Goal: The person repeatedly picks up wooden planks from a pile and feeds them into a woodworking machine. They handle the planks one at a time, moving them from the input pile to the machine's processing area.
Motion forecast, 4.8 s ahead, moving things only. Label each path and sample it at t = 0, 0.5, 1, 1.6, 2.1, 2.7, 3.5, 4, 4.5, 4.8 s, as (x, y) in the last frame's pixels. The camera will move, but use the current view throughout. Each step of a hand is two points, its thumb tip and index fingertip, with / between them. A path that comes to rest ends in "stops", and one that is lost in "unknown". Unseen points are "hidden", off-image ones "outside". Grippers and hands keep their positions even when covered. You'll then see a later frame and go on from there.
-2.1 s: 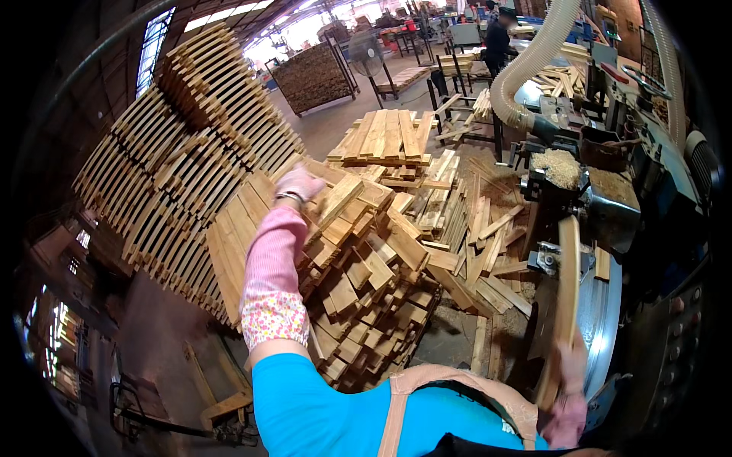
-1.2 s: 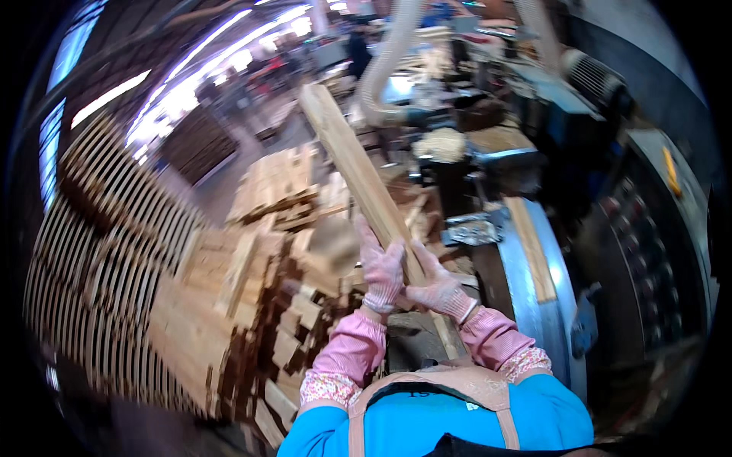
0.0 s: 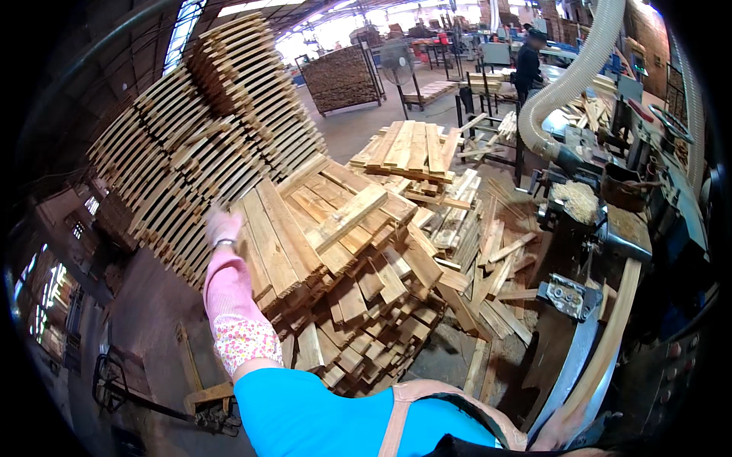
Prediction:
pair of wooden planks: (606, 337) (639, 297) (593, 359) (602, 332) (615, 306) hidden hidden hidden hidden hidden
wooden plank: (246, 251) (236, 228) (277, 192) (360, 106) (579, 312) (623, 280) (599, 342) (614, 321) hidden hidden
pair of wooden planks: (269, 242) (269, 242) (269, 242) (269, 242) (269, 242) (269, 242) (343, 163) (579, 235) (591, 366) (629, 286)
left hand: (238, 212)/(213, 205) (244, 239)/(234, 247) (275, 201)/(268, 200) (327, 102)/(327, 101) (570, 352)/(568, 347) (538, 263)/(538, 241) (342, 156)/(333, 159) (566, 240)/(560, 231) (546, 325)/(546, 317) (538, 260)/(536, 232)
right hand: (566, 408)/(587, 399) (597, 371)/(614, 367) (548, 428)/(573, 419) (578, 365)/(588, 361) (536, 408)/(565, 397) (593, 344)/(614, 338) (569, 399)/(576, 400) (534, 342)/(566, 320) (539, 436)/(563, 434) (594, 348)/(613, 345)

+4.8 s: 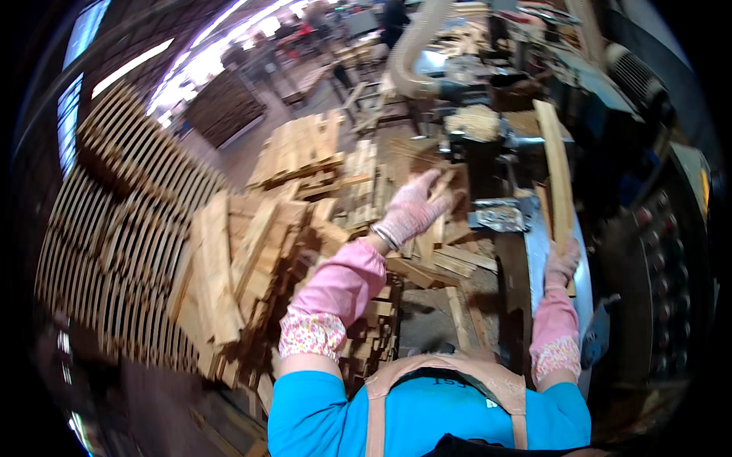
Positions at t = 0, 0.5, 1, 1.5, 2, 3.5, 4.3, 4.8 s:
pair of wooden planks: (557, 177) (558, 297) (551, 229) (545, 200) hidden hidden hidden hidden
wooden plank: (220, 268) (211, 241) (280, 186) (522, 233) (551, 238) hidden hidden hidden
wooden plank: (202, 280) (205, 268) (207, 257) (209, 247) (220, 241) (545, 265) (545, 226) hidden
wooden plank: hidden hidden hidden hidden hidden (198, 271) (327, 187) (556, 256)
left hand: (441, 200)/(428, 175) (216, 255)/(203, 246) (262, 164)/(262, 167) (239, 224)/(222, 209) (211, 210)/(207, 209) (248, 211)/(231, 197) (344, 187)/(351, 181) (247, 283)/(226, 264)
right hand: (553, 248)/(570, 237) (546, 371)/(566, 359) (538, 269)/(548, 255) (530, 308)/(535, 287) (549, 253)/(552, 250) (548, 330)/(565, 312) (476, 238)/(472, 227) (560, 318)/(567, 303)

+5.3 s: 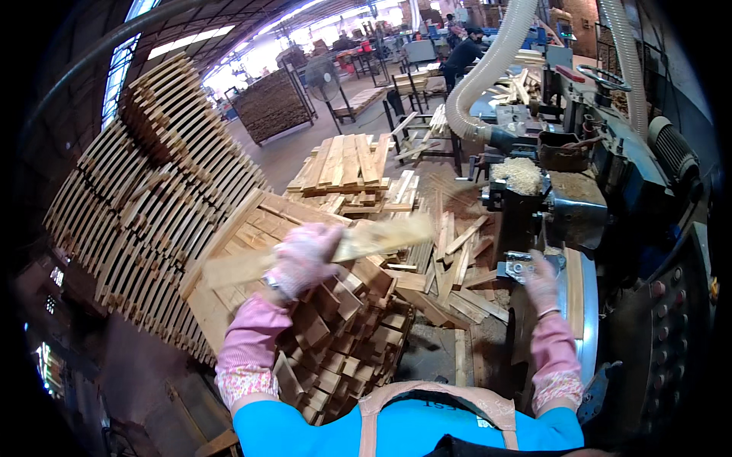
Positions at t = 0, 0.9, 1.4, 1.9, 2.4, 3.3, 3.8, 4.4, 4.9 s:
narrow wooden planks: (320, 251) (589, 261) (570, 327) (573, 297) (576, 267) hidden hidden hidden hidden
narrow wooden plank: (220, 240) (220, 240) (220, 235) (252, 209) (484, 263) (570, 294) (573, 304) (577, 272) hidden
wooden plank: hidden hidden (197, 312) (197, 312) (197, 312) (201, 311) (195, 311) (446, 195) (572, 341)
left hand: (340, 260)/(339, 233) (416, 256)/(426, 225) (237, 238)/(218, 225) (267, 229)/(258, 211) (479, 307)/(514, 281) (202, 279)/(188, 278) (187, 311)/(188, 318) (460, 232)/(453, 223) (487, 332)/(489, 324)
right hand: (526, 278)/(536, 258) (569, 340)/(589, 333) (553, 406)/(570, 404) (558, 338)/(574, 334) (507, 362)/(526, 340) (551, 368)/(575, 356) (558, 366)/(572, 355) (480, 310)/(504, 275) (539, 417)/(562, 409)

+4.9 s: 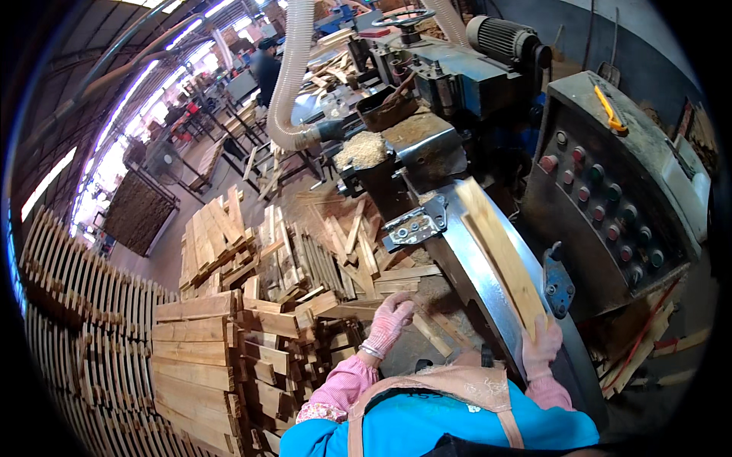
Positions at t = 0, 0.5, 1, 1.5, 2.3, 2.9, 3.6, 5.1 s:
wooden plank: (501, 257) (463, 206) (478, 233) (456, 213) hidden hidden hidden hidden
wooden plank: (192, 430) (192, 430) (198, 434) (190, 288) (455, 192) (500, 272) (465, 210) hidden
wooden plank: (191, 406) (191, 406) (191, 406) (191, 406) (191, 406) (198, 418) (208, 271) (495, 261)
wooden plank: (190, 378) (190, 378) (190, 378) (190, 378) (190, 378) (190, 378) (190, 378) (197, 396)
left hand: (411, 303)/(410, 295) (228, 348)/(206, 338) (191, 425)/(198, 428) (230, 296)/(220, 293) (360, 312)/(351, 300) (184, 406)/(187, 407) (223, 293)/(211, 277) (177, 391)/(183, 394)
right hand: (523, 333)/(538, 314) (492, 273)/(502, 256) (515, 291)/(520, 279) (412, 269)/(412, 241) (492, 266)/(504, 244) (527, 342)/(540, 325) (395, 271)/(395, 243) (525, 323)/(537, 303)

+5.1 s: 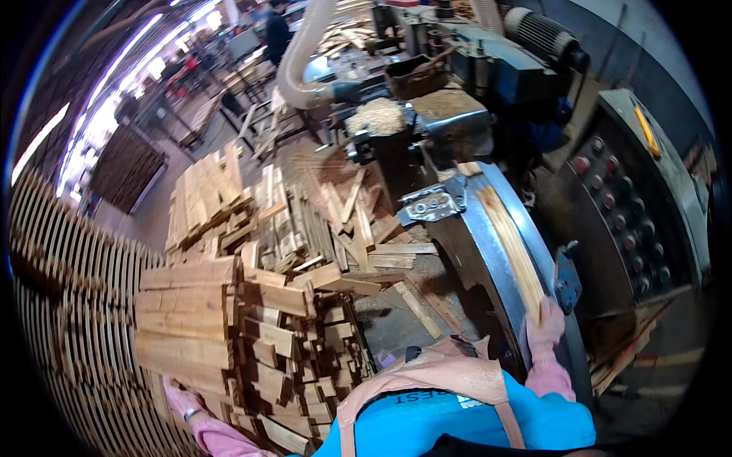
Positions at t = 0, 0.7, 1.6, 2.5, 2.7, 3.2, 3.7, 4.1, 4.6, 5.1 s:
wooden plank: (511, 251) (489, 189) hidden hidden hidden hidden hidden hidden hidden hidden
wooden plank: (183, 375) (288, 219) (480, 170) (491, 204) (491, 200) (491, 200) hidden hidden hidden hidden
pair of wooden planks: (183, 348) (183, 348) (183, 348) (170, 315) (226, 225) (514, 271) (470, 166) (516, 259) (490, 202) (485, 177)
pair of wooden planks: (181, 323) (181, 323) (181, 323) (181, 323) (181, 323) (181, 323) (181, 323) (182, 326) (164, 299) (458, 206)
left hand: (162, 371)/(167, 372) (318, 234)/(280, 229) (339, 264)/(307, 237) (164, 319)/(158, 318) (248, 242)/(221, 236) (440, 284)/(428, 266) (320, 249)/(295, 227) (166, 319)/(167, 325) (163, 302)/(148, 300) (443, 254)/(427, 230)
right hand: (530, 316)/(543, 298) (408, 277)/(414, 232) (501, 242)/(515, 222) (499, 246)/(506, 231) (445, 246)/(450, 218) (522, 345)/(541, 324) (498, 240)/(513, 219) (532, 335)/(549, 316) (501, 243)/(509, 229) (488, 298)/(503, 269)

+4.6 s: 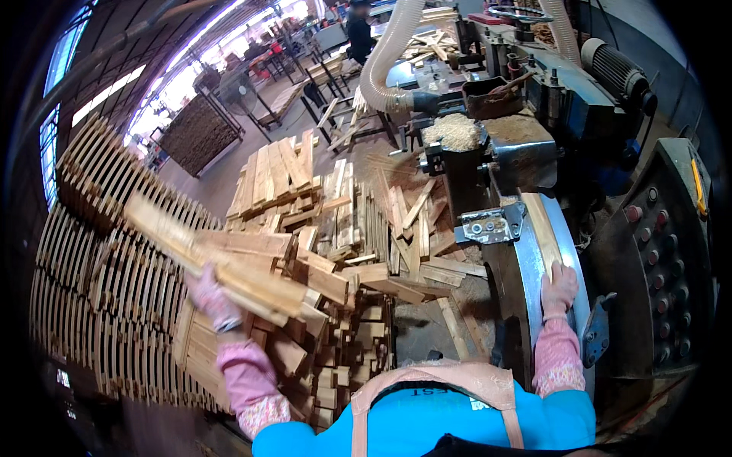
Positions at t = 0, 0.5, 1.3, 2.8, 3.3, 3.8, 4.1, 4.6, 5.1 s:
pair of wooden planks: (542, 234) (539, 208) hidden hidden hidden hidden hidden hidden hidden
pair of wooden planks: (215, 260) (508, 231) (543, 239) hidden hidden hidden hidden hidden hidden
wooden plank: (235, 264) (235, 264) (230, 258) (558, 282) (537, 226) (546, 261) (543, 234) (540, 208) hidden
wooden plank: (245, 243) (245, 243) (245, 243) (245, 243) (245, 243) (238, 246) (266, 199) (522, 266) (538, 199)
left hand: (213, 263)/(198, 259) (485, 275)/(475, 250) (252, 244)/(227, 239) (476, 305)/(469, 291) (266, 204)/(240, 207) (219, 238)/(223, 240) (256, 187)/(251, 184) (503, 278)/(501, 265) (473, 296)/(470, 278)
right hand: (546, 278)/(556, 265) (519, 329)/(540, 303) (547, 321)/(566, 302) (552, 364)/(573, 349) (545, 303)/(564, 284) (552, 337)/(568, 322) (544, 281)/(554, 267) (523, 359)/(548, 338) (546, 272)/(566, 256)

